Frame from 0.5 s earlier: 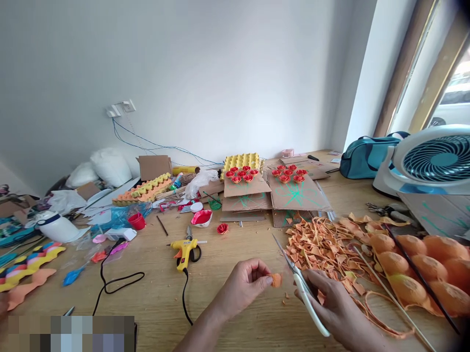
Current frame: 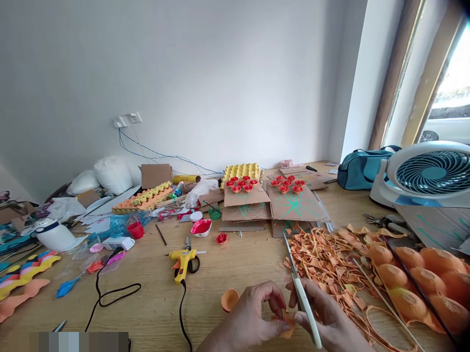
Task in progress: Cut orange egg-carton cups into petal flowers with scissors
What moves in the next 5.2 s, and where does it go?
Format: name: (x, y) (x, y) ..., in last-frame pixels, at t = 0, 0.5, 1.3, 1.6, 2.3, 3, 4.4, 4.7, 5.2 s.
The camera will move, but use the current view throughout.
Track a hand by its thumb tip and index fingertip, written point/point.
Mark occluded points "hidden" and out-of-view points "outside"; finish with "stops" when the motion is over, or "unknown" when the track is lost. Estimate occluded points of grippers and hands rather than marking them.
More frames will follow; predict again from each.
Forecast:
white-handled scissors: (300, 288) (297, 296) (302, 287) (308, 284) (301, 305) (294, 313) (299, 316) stops
orange egg-carton cup: (286, 328) (285, 332) (281, 307) (283, 299) (267, 277) (266, 275) (271, 282) (269, 280) (266, 276)
left hand: (292, 331)/(285, 315) (295, 328)/(284, 311) (294, 314)/(286, 294) (296, 319)/(285, 292) (273, 287)/(263, 265) (274, 286)/(264, 265) (283, 295)/(270, 274) (280, 292)/(266, 270) (274, 287)/(264, 267)
right hand: (292, 314)/(288, 303) (289, 321)/(287, 306) (290, 310)/(290, 297) (294, 302)/(291, 289) (290, 315)/(295, 320) (288, 323)/(292, 330) (295, 330)/(294, 330) (295, 328)/(300, 333) (291, 324)/(302, 337)

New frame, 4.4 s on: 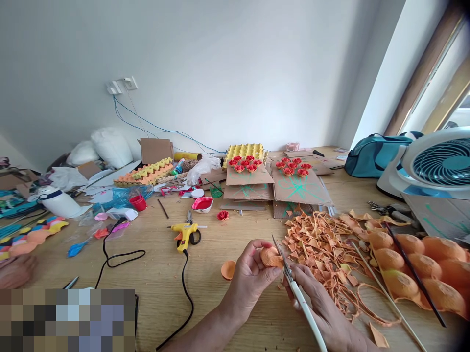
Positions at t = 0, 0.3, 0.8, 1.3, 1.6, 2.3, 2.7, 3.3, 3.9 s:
white-handled scissors: (295, 287) (294, 286) (294, 286) (304, 270) (303, 272) (310, 275) (303, 280) (293, 276) (294, 276)
orange egg-carton cup: (271, 257) (269, 255) (267, 252) (261, 247) (241, 242) (229, 248) stops
orange egg-carton cup: (228, 270) (228, 270) (228, 270) (228, 270) (228, 270) (228, 270) (232, 267) (232, 275) (252, 267)
left hand: (283, 269)/(270, 250) (280, 266)/(267, 246) (275, 262)/(265, 243) (268, 256)/(264, 240) (236, 251)/(246, 232) (217, 262)/(227, 255) (235, 282)/(236, 261) (233, 286)/(237, 269) (248, 280)/(254, 283)
right hand: (290, 299)/(288, 298) (290, 297)/(294, 301) (287, 294)/(295, 304) (295, 276)/(298, 287) (296, 278)/(298, 290) (301, 283)/(302, 291) (298, 289)/(299, 291) (293, 285)/(296, 297) (290, 285)/(290, 291)

